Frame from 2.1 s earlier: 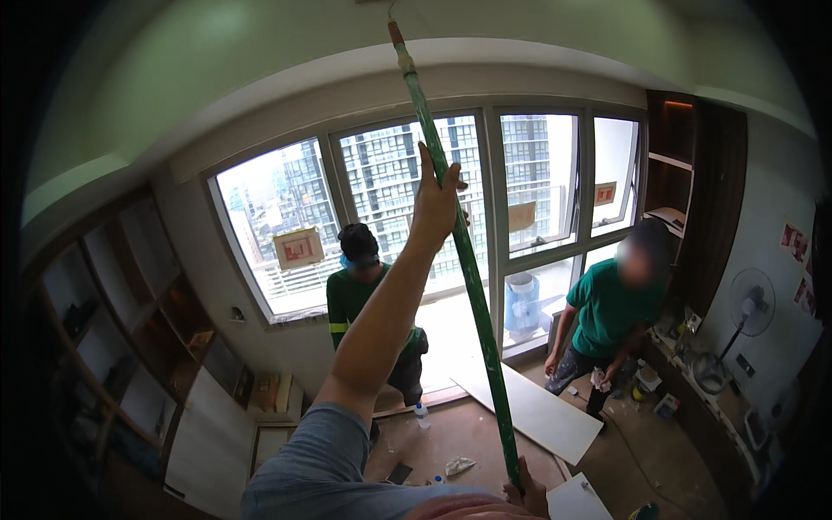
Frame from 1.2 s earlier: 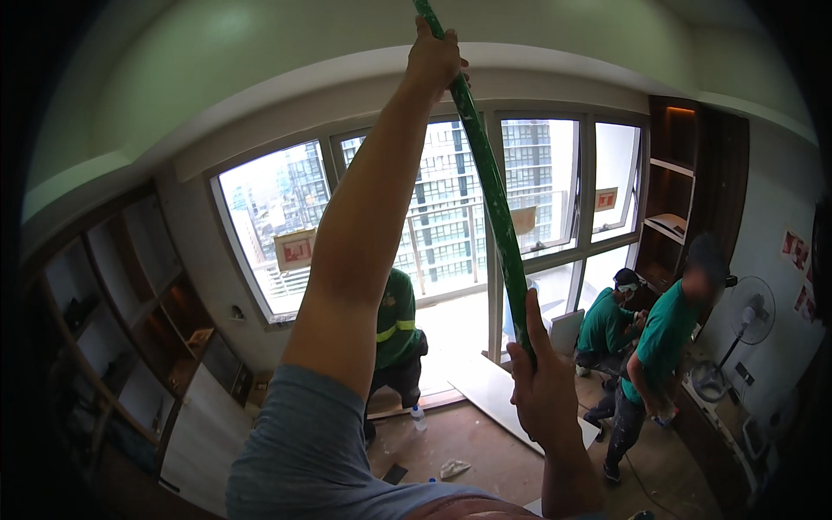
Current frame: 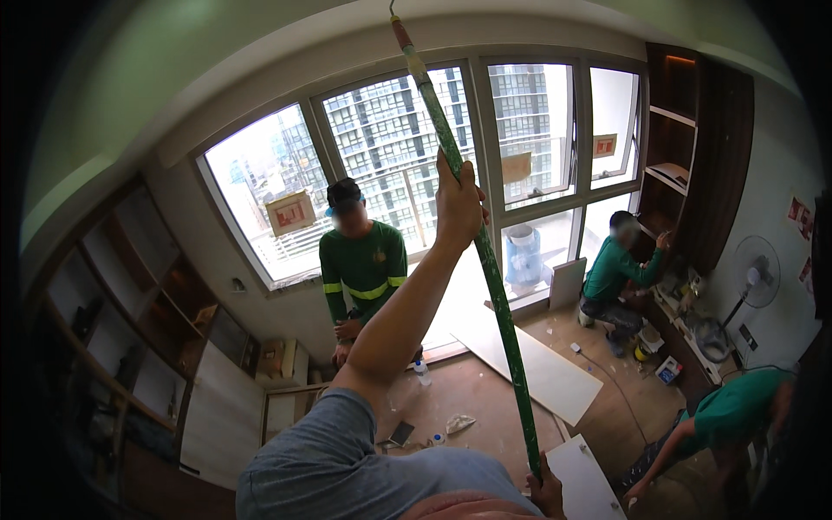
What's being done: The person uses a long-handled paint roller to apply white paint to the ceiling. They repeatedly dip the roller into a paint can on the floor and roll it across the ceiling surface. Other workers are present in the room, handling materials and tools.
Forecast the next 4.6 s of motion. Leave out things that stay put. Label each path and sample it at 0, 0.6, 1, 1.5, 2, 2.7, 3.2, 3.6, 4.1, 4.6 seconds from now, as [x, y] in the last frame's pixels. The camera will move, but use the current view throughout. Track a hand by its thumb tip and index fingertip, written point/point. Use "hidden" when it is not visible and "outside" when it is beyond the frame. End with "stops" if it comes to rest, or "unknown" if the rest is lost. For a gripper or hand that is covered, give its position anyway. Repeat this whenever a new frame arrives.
paint roller with long green pole: [480, 237] [485, 166] [471, 55] [480, 54] [491, 115] [522, 228] [505, 122] [537, 66] [542, 32] [556, 45]
left hand: [466, 165]/[441, 150] [470, 91]/[430, 67] outside outside [465, 47]/[431, 34] [511, 155]/[474, 133] [483, 52]/[448, 39] outside outside outside
right hand: [532, 476]/[542, 454] [518, 383]/[541, 339] [524, 278]/[550, 215] [545, 297]/[570, 239] [568, 435]/[589, 400] [565, 475]/[581, 447] [561, 436]/[578, 402] [597, 317]/[613, 264] [606, 241]/[621, 179] [632, 308]/[648, 258]

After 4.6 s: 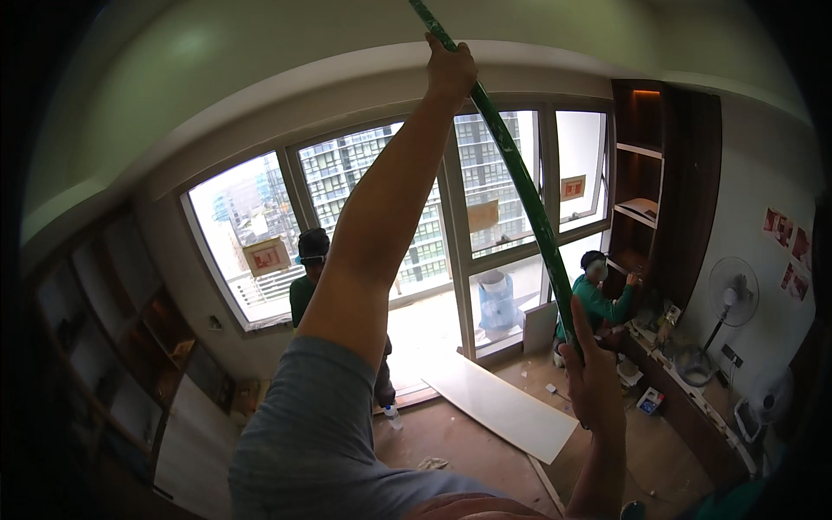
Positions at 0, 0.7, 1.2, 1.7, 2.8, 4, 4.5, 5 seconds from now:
paint roller with long green pole: [482, 101] [503, 252] [503, 239] [510, 110] [525, 80] [496, 316] [449, 399] [447, 414]
left hand: [465, 47]/[426, 37] [490, 194]/[473, 187] [489, 180]/[474, 173] [499, 62]/[458, 44] [502, 31]/[459, 16] [487, 261]/[453, 234] [445, 316]/[435, 286] [428, 351]/[435, 339]
right hand: [566, 351]/[581, 301] [579, 495]/[594, 474] [569, 490]/[579, 478] [587, 363]/[603, 318] [604, 302]/[618, 251] outside outside outside

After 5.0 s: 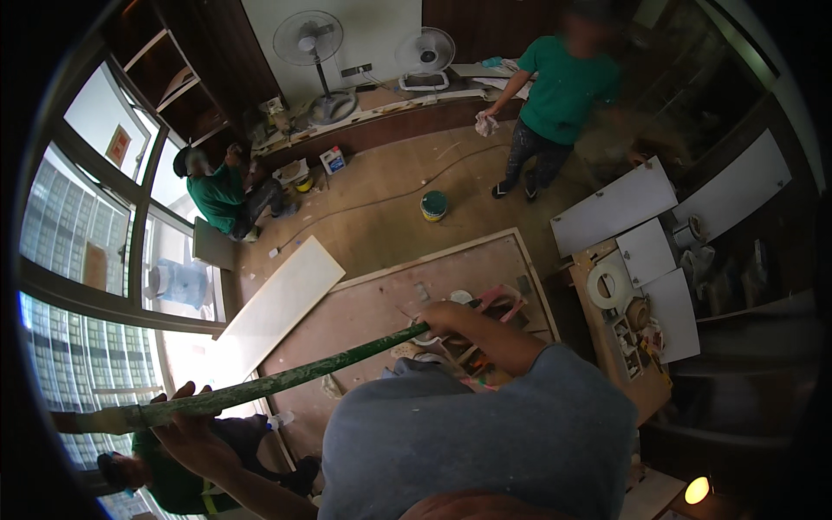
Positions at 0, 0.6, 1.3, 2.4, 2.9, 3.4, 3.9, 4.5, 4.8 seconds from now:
paint roller with long green pole: [247, 391] [318, 460] [329, 453] [345, 463] [351, 456] stops
left hand: [169, 410]/[161, 395] [306, 484]/[292, 481] outside outside outside outside outside outside outside
right hand: [430, 338]/[424, 331] [439, 365]/[439, 353] [369, 406]/[367, 396] [368, 414]/[362, 409] stops

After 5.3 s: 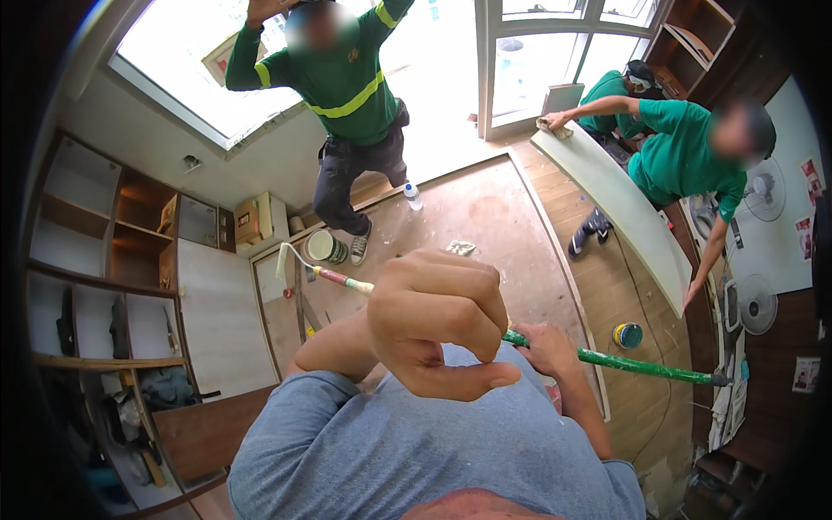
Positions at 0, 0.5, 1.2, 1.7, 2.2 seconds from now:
paint roller with long green pole: [507, 335] [508, 334] [501, 332] [470, 324] [476, 317]
left hand: [517, 375]/[482, 358] [528, 392]/[501, 381] [533, 406]/[497, 386] [544, 379]/[506, 365] [446, 328]/[433, 334]

